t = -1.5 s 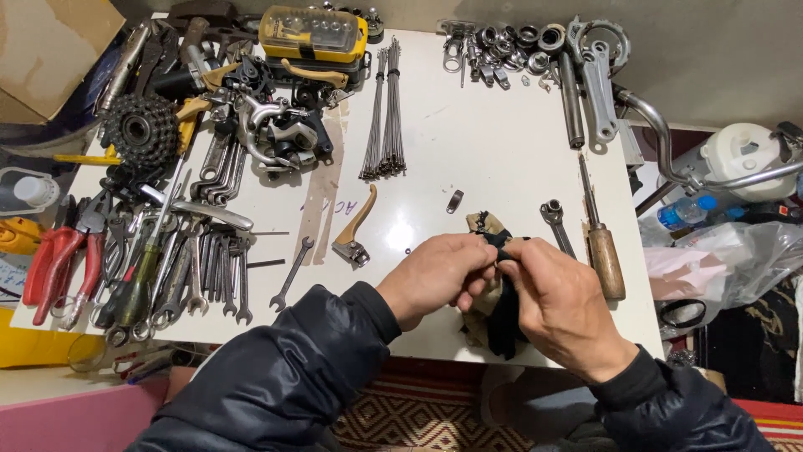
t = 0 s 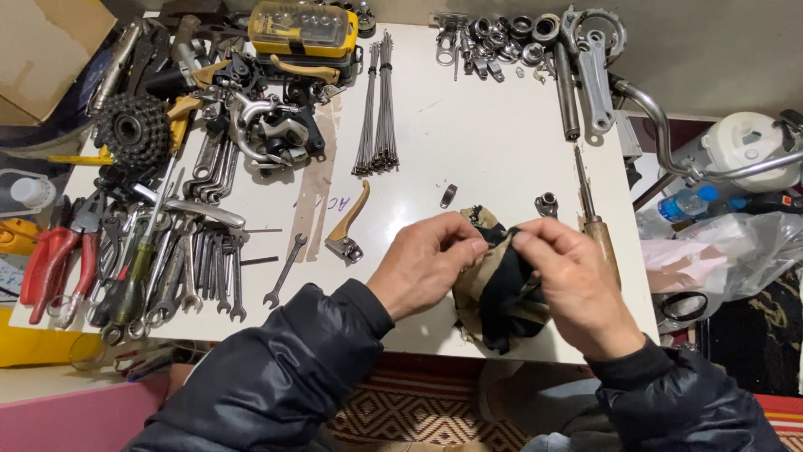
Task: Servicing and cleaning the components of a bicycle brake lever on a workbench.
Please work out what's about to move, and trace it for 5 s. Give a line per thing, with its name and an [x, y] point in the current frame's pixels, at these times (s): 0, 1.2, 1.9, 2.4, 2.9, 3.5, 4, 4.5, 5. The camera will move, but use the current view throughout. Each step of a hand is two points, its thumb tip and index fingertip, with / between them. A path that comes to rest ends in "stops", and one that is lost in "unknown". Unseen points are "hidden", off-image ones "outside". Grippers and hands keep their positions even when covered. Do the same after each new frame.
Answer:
black and tan rag: [499, 286] [477, 278] [478, 296] [471, 300] [482, 302] [489, 307] [488, 298] [488, 299] [499, 290]
left hand: [476, 243]/[479, 249] [448, 221]/[451, 199] [460, 225]/[460, 229] [467, 233]/[472, 251] [473, 236]/[466, 245] [489, 241]/[485, 249] [479, 243]/[493, 257] [477, 241]/[487, 253] [486, 236]/[485, 248]
right hand: [516, 236]/[503, 236] [484, 214]/[473, 198] [475, 230]/[471, 221] [479, 233]/[473, 232] [494, 241]/[490, 233] [503, 245]/[498, 240] [509, 248]/[495, 233] [494, 247]/[487, 232] [509, 228]/[508, 219]

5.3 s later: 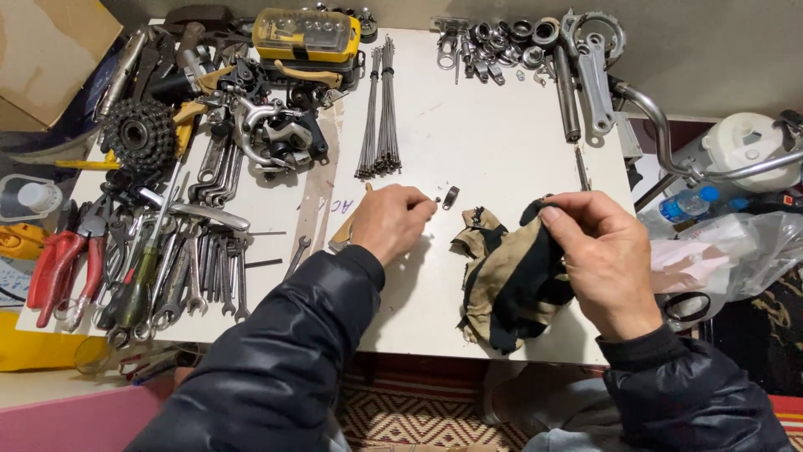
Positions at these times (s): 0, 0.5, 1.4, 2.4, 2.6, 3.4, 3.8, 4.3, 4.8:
black and tan rag: [512, 279] [513, 277] [500, 284] [500, 280] [494, 287] [486, 295] [492, 289] [485, 294] [492, 296]
small dark bolt: [437, 200] [425, 198] [422, 213] stops
tiny metal washer: [400, 250] [400, 250] [400, 250] [456, 235] [469, 231] [476, 231] [480, 231] hidden hidden
left hand: [427, 207]/[427, 212] [413, 205]/[415, 208] [388, 250]/[390, 245] [446, 229]/[443, 218] [461, 231]/[462, 222] [472, 237]/[468, 224] [473, 229]/[479, 216] [467, 226]/[479, 219] [478, 240]/[477, 224]
right hand: [545, 210]/[546, 198] [551, 213]/[552, 201] [532, 230]/[526, 213] [521, 215]/[516, 201] [499, 233]/[493, 217] [484, 246]/[485, 231] [509, 219]/[515, 197] [479, 238]/[480, 224] [497, 230]/[492, 225]

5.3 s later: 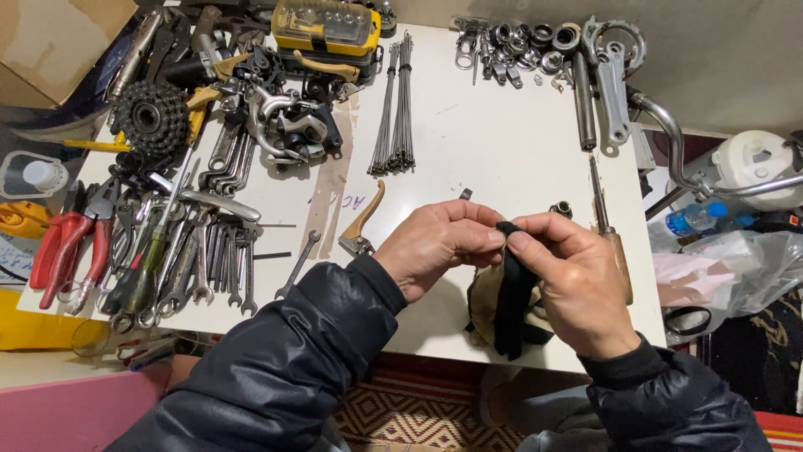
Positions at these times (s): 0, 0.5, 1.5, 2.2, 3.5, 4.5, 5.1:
left hand: [499, 238]/[497, 222] [494, 220]/[501, 216] [501, 237]/[506, 238] [499, 230]/[502, 231] [496, 224]/[503, 225] [506, 238]/[512, 239] [504, 225]/[507, 218]
right hand: [509, 232]/[503, 225] [518, 224]/[513, 212] [514, 231]/[511, 221] [512, 234]/[511, 226] [508, 228]/[510, 211] [525, 227]/[518, 215] [518, 220]/[516, 207]

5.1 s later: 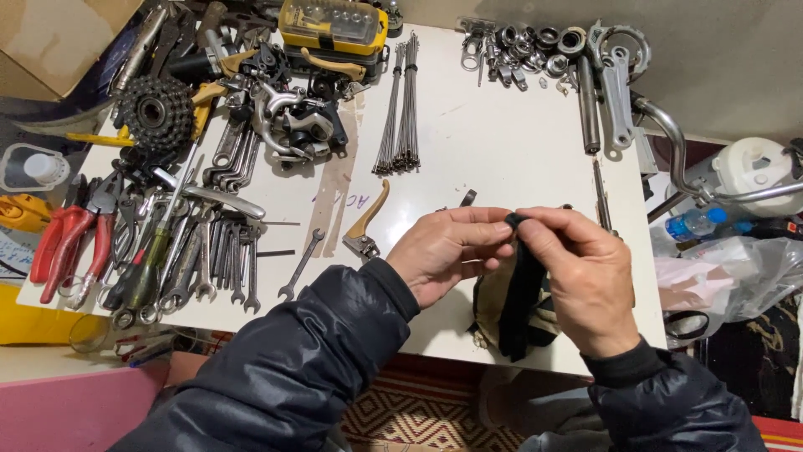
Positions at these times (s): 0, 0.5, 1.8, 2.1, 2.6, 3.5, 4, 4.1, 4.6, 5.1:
left hand: [507, 228]/[509, 220] [506, 229]/[511, 228] [513, 229]/[516, 235] [498, 227]/[505, 229] [502, 223]/[506, 229] [506, 228]/[512, 240] [507, 226]/[511, 239] [505, 220]/[510, 235] [505, 222]/[513, 234] [494, 219]/[505, 223]

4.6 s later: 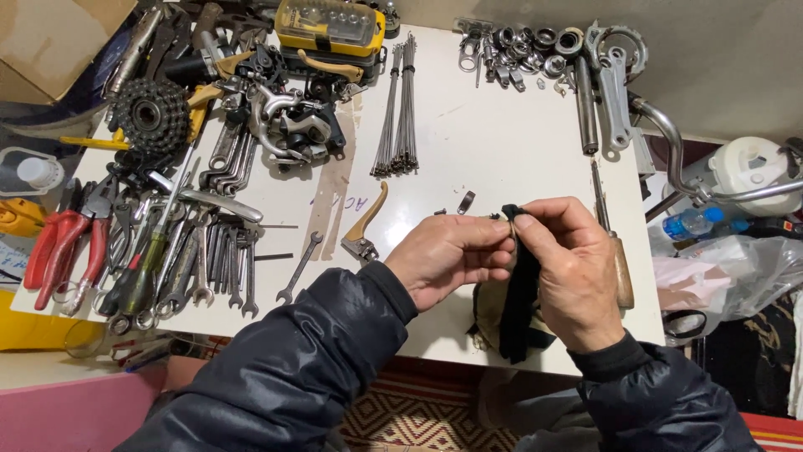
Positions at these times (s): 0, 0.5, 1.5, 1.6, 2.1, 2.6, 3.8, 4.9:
left hand: [502, 223]/[509, 235] [491, 219]/[502, 224] [501, 219]/[507, 226] [499, 217]/[508, 225] [501, 220]/[506, 227] [500, 221]/[506, 228] [503, 232]/[509, 237] [489, 224]/[495, 223]
right hand: [524, 219]/[524, 211] [516, 220]/[515, 211] [523, 214]/[519, 206] [522, 215]/[519, 207] [528, 214]/[523, 208] [524, 218]/[520, 211] [526, 216]/[532, 199] [502, 233]/[504, 211]

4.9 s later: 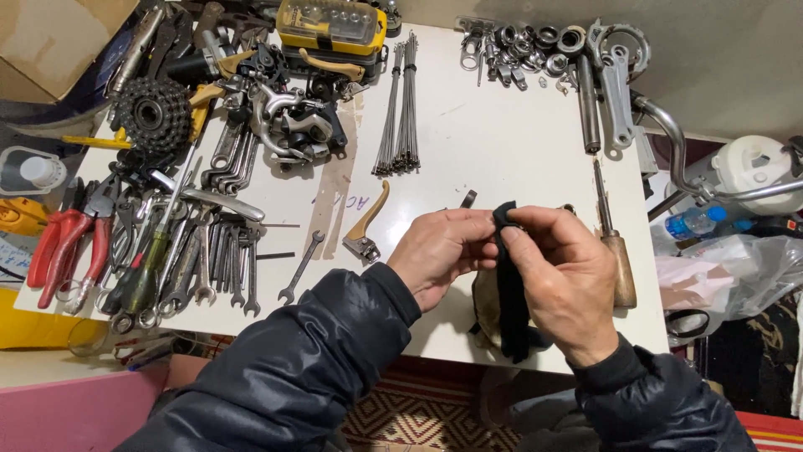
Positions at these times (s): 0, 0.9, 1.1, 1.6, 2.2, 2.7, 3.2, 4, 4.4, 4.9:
left hand: [491, 223]/[498, 222] [489, 236]/[497, 238] [495, 236]/[499, 238] [499, 230]/[502, 234] [498, 235]/[501, 237] [497, 234]/[500, 235] stops
right hand: [504, 232]/[507, 210] [509, 233]/[507, 218] [513, 230]/[510, 222] [526, 220]/[522, 213] [510, 236]/[508, 227] [517, 229]/[516, 224] [512, 230]/[512, 226] stops

